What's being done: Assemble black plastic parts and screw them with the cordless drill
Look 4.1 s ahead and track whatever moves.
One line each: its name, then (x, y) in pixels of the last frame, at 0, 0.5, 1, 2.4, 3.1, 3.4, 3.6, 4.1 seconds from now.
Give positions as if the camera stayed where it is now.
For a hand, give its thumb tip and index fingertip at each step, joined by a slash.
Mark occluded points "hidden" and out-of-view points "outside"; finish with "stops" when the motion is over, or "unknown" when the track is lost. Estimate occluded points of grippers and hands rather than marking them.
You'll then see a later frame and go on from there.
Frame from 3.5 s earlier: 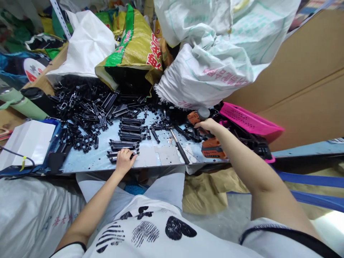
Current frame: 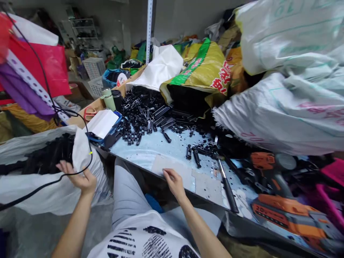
long black plastic part: hidden hidden hidden (171, 140) (175, 162) (173, 165) (179, 167) (182, 160)
small black plastic clip: hidden hidden hidden (162, 159) (166, 156) (168, 145) (174, 155) (176, 155)
left hand: (90, 168)/(70, 162) (142, 115)/(137, 109) (140, 104)/(134, 103) (162, 161)/(161, 158) (167, 157)/(168, 152) (168, 149)/(171, 144) (173, 158)/(176, 153) (176, 158)/(178, 152)
right hand: (165, 172)/(162, 172) (187, 175)/(188, 173) (188, 175)/(188, 171) (173, 137)/(173, 134) (173, 159)/(169, 152) (173, 164)/(169, 156) (181, 157)/(177, 150) (177, 162)/(176, 151)

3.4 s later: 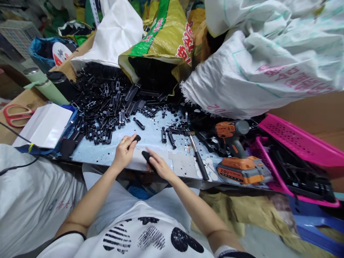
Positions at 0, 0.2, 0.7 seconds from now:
long black plastic part: (148, 158) (154, 158) (155, 150)
small black plastic clip: (137, 138) (147, 147) (148, 147)
left hand: (138, 143)/(140, 135) (146, 152)/(148, 144) (148, 152)/(150, 143)
right hand: (147, 158)/(142, 149) (154, 148)/(150, 139) (151, 155)/(148, 142)

